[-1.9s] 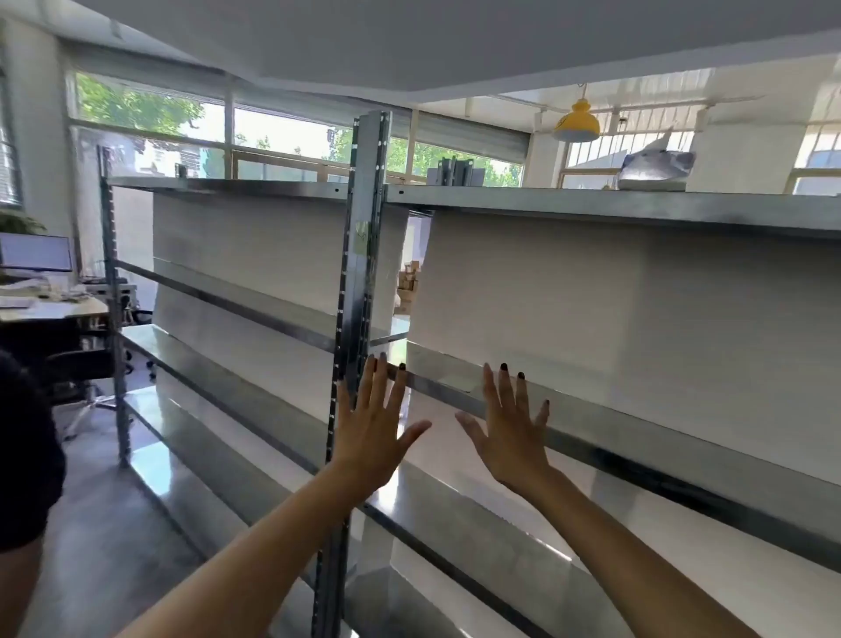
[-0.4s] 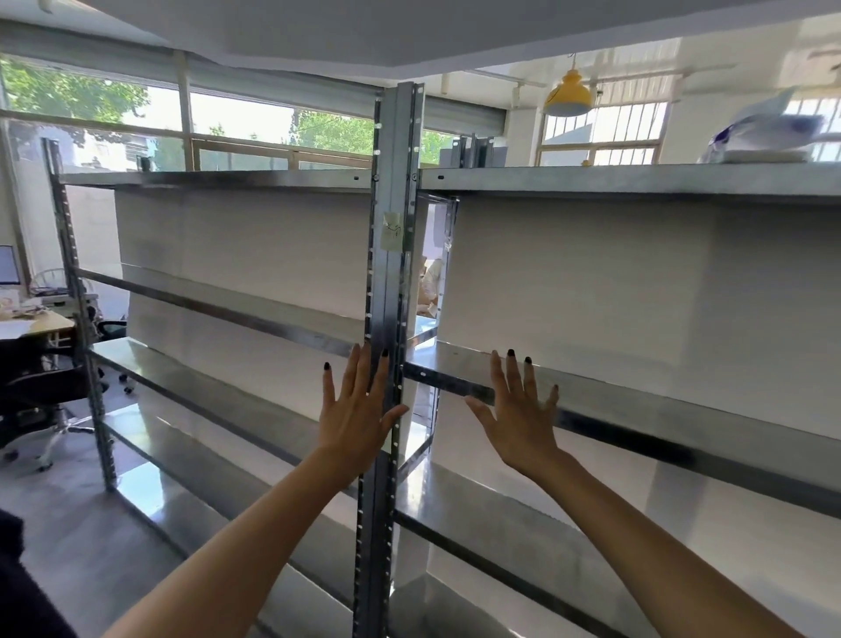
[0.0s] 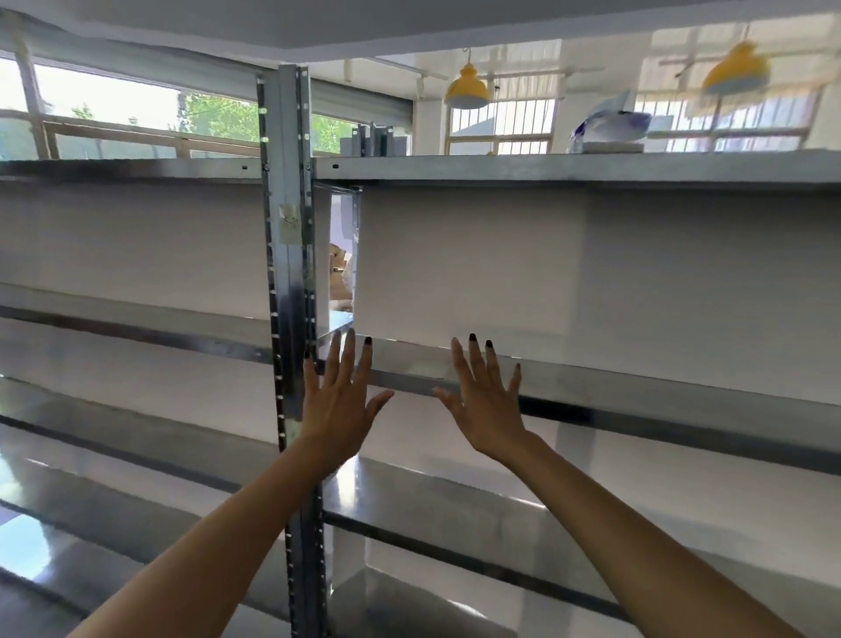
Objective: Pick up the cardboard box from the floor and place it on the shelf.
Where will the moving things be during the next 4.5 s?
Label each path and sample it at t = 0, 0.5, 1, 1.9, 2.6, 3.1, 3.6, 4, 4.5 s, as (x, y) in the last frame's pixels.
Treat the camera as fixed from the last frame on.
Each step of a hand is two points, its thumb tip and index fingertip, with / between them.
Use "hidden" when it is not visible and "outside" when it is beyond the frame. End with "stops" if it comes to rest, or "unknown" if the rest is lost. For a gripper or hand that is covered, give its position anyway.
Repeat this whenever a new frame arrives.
left hand: (394, 388)/(366, 335) (511, 395)/(486, 346) (706, 432)/(674, 366) outside unknown
right hand: (437, 385)/(458, 336) (534, 390)/(564, 343) (793, 462)/(837, 407) unknown

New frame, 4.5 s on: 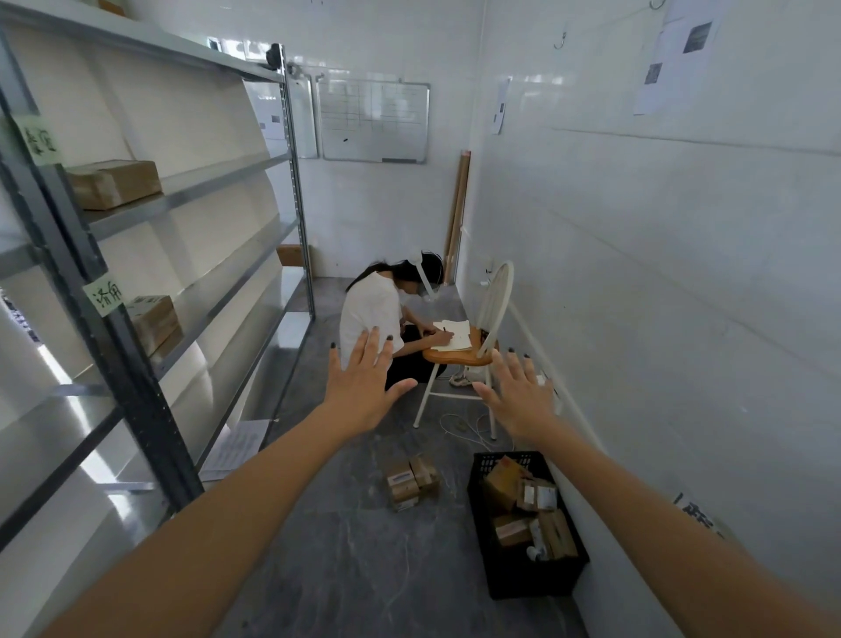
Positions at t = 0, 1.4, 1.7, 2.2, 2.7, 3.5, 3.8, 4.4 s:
left hand: (413, 377)/(390, 333) (425, 326)/(408, 294) (415, 311)/(399, 283) (405, 289)/(391, 264) (409, 290)/(396, 271) (397, 371)/(387, 363) (397, 430)/(391, 422) (396, 481)/(388, 482)
right hand: (477, 381)/(495, 349) (458, 333)/(467, 314) (444, 322)/(453, 306) (433, 304)/(442, 292) (433, 304)/(438, 296) (411, 371)/(416, 383) (411, 424)/(412, 435) (408, 469)/(409, 473)

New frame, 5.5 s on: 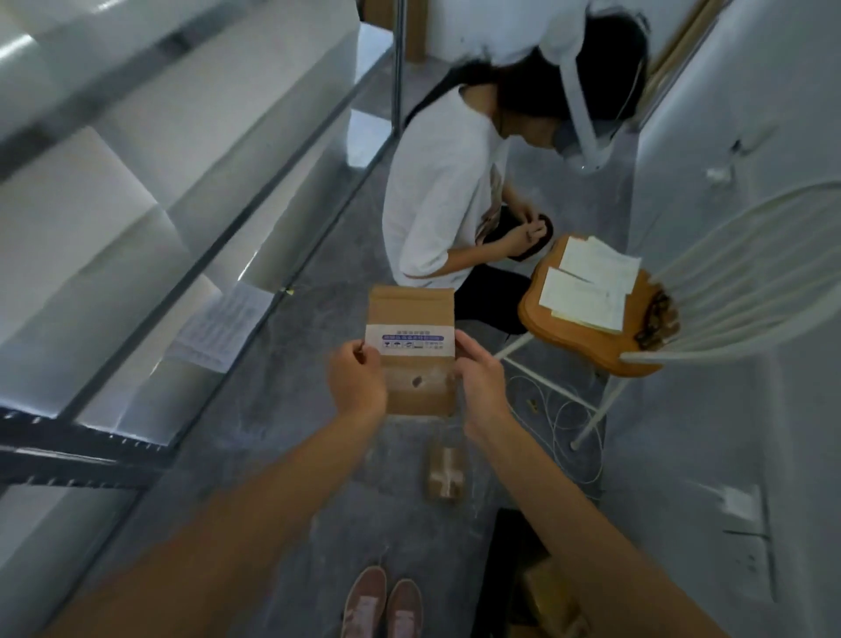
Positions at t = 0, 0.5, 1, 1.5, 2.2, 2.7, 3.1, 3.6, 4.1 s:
cardboard box with blue-printed white tape and green label: (411, 350) (335, 225) outside hidden hidden hidden hidden hidden hidden
left hand: (364, 344)/(370, 348) (250, 201)/(258, 211) outside unknown
right hand: (448, 371)/(444, 333) (386, 246)/(386, 186) outside unknown

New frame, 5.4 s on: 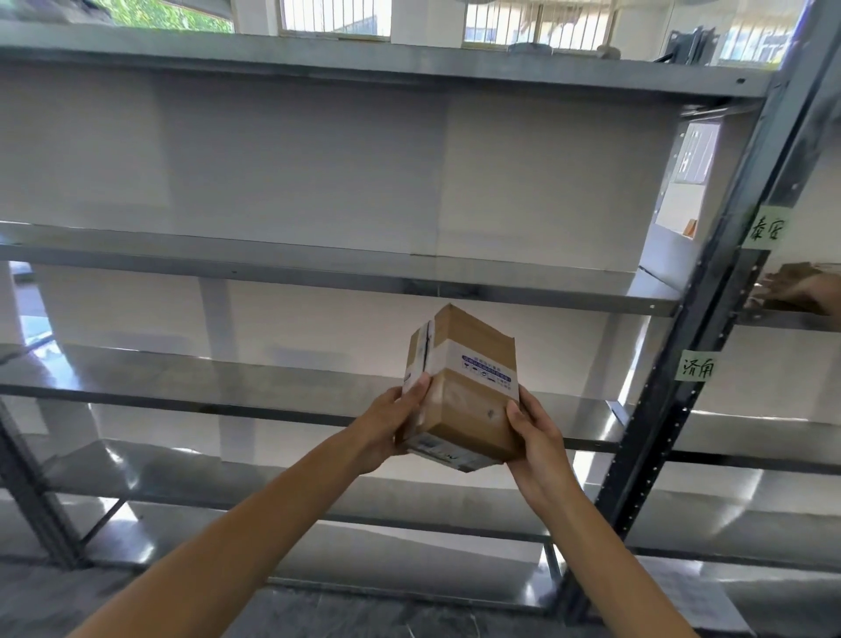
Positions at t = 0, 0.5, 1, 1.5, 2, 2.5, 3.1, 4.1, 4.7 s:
cardboard box with blue-printed white tape and green label: (461, 387) (452, 375) (422, 373) (414, 368) (428, 363) (430, 360) (426, 358) (440, 346) (433, 341)
left hand: (433, 374)/(430, 387) (441, 365)/(420, 360) (406, 353)/(395, 354) (388, 344)/(404, 351) (396, 346)/(399, 341) (408, 357)/(383, 348) (421, 364)/(390, 352) (419, 350)/(400, 325) (412, 348)/(394, 343)
right hand: (508, 405)/(506, 383) (483, 381)/(494, 363) (435, 367)/(451, 362) (438, 365)/(441, 367) (458, 368)/(456, 369) (475, 367)/(478, 367) (461, 369)/(475, 361) (475, 361)/(462, 352) (470, 357)/(468, 345)

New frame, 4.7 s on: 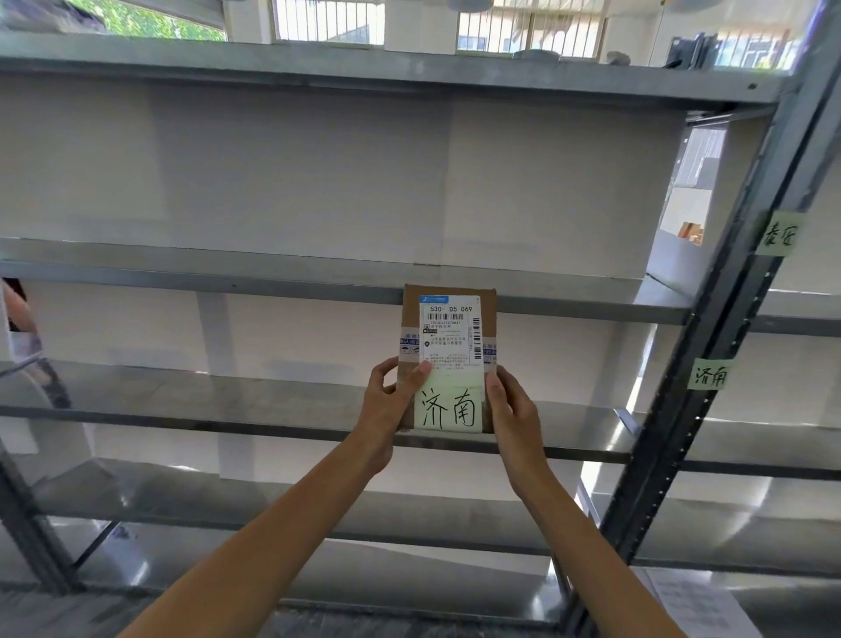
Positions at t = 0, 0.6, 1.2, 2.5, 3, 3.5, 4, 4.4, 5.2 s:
cardboard box with blue-printed white tape and green label: (448, 359) (445, 354) (440, 350) (309, 351) (161, 358) (75, 344) (61, 324) (70, 295) (23, 278)
left hand: (426, 367)/(405, 361) (426, 363)/(404, 355) (429, 397)/(408, 353) (247, 360)/(285, 357) (70, 360)/(139, 368) outside/(58, 356) outside/(44, 337) (5, 295)/(51, 307) outside
right hand: (489, 376)/(485, 362) (465, 405)/(483, 375) (461, 394)/(478, 362) (360, 359)/(341, 346) (210, 377)/(210, 355) (119, 361)/(125, 327) (110, 332)/(107, 306) (117, 302)/(111, 281) (71, 285)/(67, 270)

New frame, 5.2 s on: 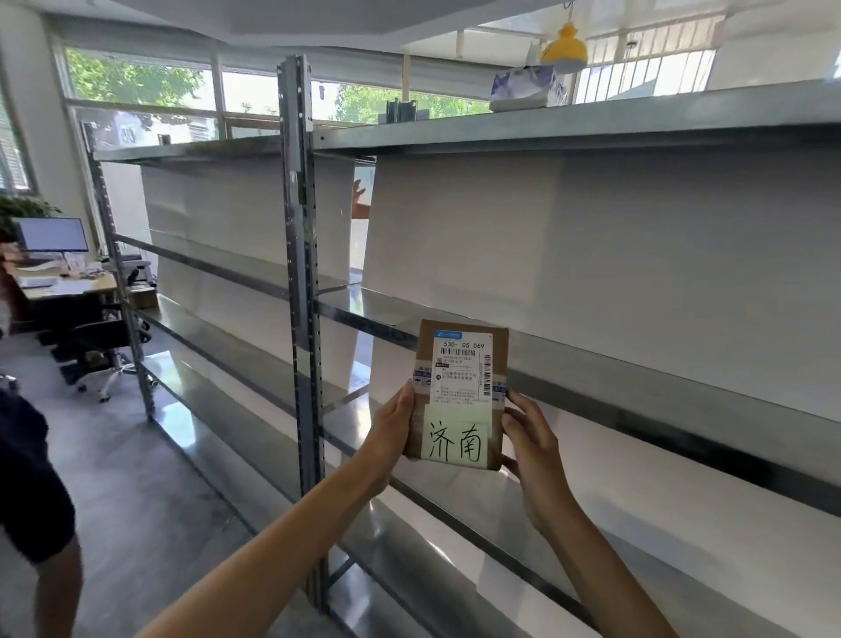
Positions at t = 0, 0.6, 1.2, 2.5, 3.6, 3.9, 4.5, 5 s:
cardboard box with blue-printed white tape and green label: (459, 393) (364, 356) (344, 342) (336, 272) (345, 290) (339, 317) (343, 304) (342, 269)
left hand: (413, 382)/(436, 397) (322, 343)/(348, 358) (306, 331)/(328, 342) (303, 268)/(322, 278) (317, 288)/(332, 289) (311, 314)/(326, 317) (316, 299)/(332, 300) (317, 259)/(331, 267)
right hand: (502, 414)/(498, 391) (398, 377)/(400, 352) (367, 357)/(374, 336) (355, 282)/(360, 265) (362, 298)/(371, 284) (355, 322)/(366, 309) (356, 314)/(370, 300) (352, 279)/(362, 264)

